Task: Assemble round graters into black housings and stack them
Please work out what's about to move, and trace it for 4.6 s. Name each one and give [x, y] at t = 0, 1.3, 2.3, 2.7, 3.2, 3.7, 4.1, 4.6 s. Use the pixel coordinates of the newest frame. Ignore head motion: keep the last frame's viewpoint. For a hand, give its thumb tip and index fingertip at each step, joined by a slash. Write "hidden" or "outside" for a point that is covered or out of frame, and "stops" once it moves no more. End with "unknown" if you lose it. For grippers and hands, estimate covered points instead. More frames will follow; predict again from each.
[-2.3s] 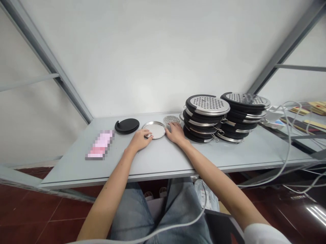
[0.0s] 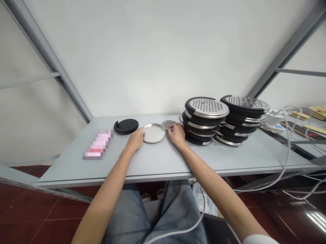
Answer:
shallow round steel dish: [153, 133] [152, 142] [152, 142] [152, 142] [153, 138] stops
flat toothed metal grater disc: [169, 125] [151, 132] [151, 134] [151, 134] [152, 136] stops
left hand: [142, 133]/[146, 129] [143, 131]/[144, 131] [144, 133]/[144, 134] [144, 133]/[144, 134] [144, 135]/[146, 129] [145, 134]/[146, 129] [146, 136]/[147, 130] [148, 136]/[147, 132]
right hand: [170, 128]/[169, 129] [158, 137]/[158, 130] [157, 138]/[156, 129] [157, 139]/[157, 129] [159, 139]/[158, 132] stops

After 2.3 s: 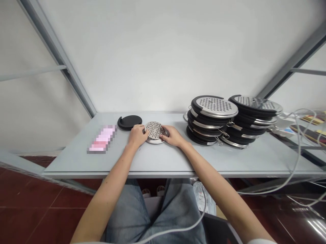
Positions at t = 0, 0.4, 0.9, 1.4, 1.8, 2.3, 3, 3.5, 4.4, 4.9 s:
shallow round steel dish: [155, 139] [155, 139] [156, 136] [156, 135] [157, 135] [157, 135] stops
left hand: [147, 130]/[147, 131] [147, 129]/[148, 131] [148, 132]/[150, 126] [148, 131]/[149, 126] [149, 133]/[151, 127] [151, 133]/[151, 129] [158, 146]/[154, 126] stops
right hand: [160, 136]/[160, 127] [161, 136]/[161, 127] [162, 137]/[161, 129] [163, 137]/[160, 129] [163, 137]/[160, 130] [163, 138]/[160, 131] [161, 138]/[160, 130] [162, 136]/[163, 129] [162, 136]/[163, 129] [166, 129]/[162, 126]

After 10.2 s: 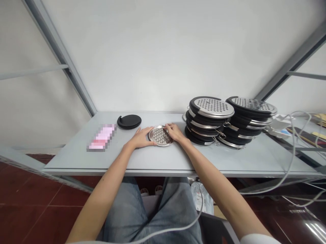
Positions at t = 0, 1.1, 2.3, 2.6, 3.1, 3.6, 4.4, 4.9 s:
shallow round steel dish: [160, 136] [158, 129] [158, 128] [158, 128] [159, 129] [159, 128] [158, 129] [156, 130]
flat toothed metal grater disc: [160, 136] [158, 129] [158, 128] [158, 128] [159, 129] [159, 128] [158, 129] [156, 130]
round perforated steel lid: hidden hidden [184, 115] [184, 115] [183, 117] [182, 117] [175, 117] [172, 118]
right hand: [166, 124]/[162, 129] [168, 121]/[171, 117] [170, 117]/[178, 116] [169, 118]/[178, 116] [171, 118]/[178, 115] [169, 118]/[177, 115] [165, 120]/[164, 118] [168, 123]/[163, 118]

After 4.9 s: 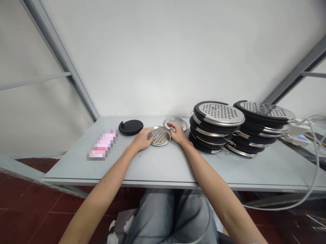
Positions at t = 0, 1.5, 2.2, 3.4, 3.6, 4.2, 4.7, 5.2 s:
round perforated steel lid: [175, 124] [160, 119] [159, 122] [158, 130] [159, 132] stops
left hand: [153, 137]/[154, 127] [156, 132]/[145, 118] [158, 138]/[144, 114] [158, 137]/[152, 126] [158, 141]/[154, 127] [159, 145]/[153, 128] [159, 145]/[156, 130] [160, 143]/[155, 125]
right hand: [171, 129]/[166, 124] [174, 116]/[172, 116] [174, 117]/[172, 115] [161, 141]/[167, 121] [161, 143]/[165, 123] [160, 144]/[163, 127] stops

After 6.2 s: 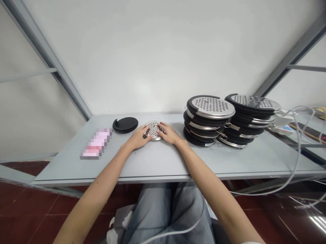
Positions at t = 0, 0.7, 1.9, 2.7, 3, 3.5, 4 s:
round perforated steel lid: [154, 131] [154, 132] [156, 131] [154, 122] [156, 123] [154, 125] [152, 123]
left hand: [153, 136]/[151, 127] [155, 140]/[150, 127] [158, 144]/[158, 129] [147, 126]/[148, 121] [149, 129]/[147, 119] [150, 129]/[152, 125] [145, 128]/[145, 121]
right hand: [156, 131]/[156, 125] [161, 125]/[159, 125] [163, 125]/[164, 122] [161, 126]/[161, 120] [164, 125]/[161, 122] [156, 128]/[154, 126] [163, 126]/[160, 122]

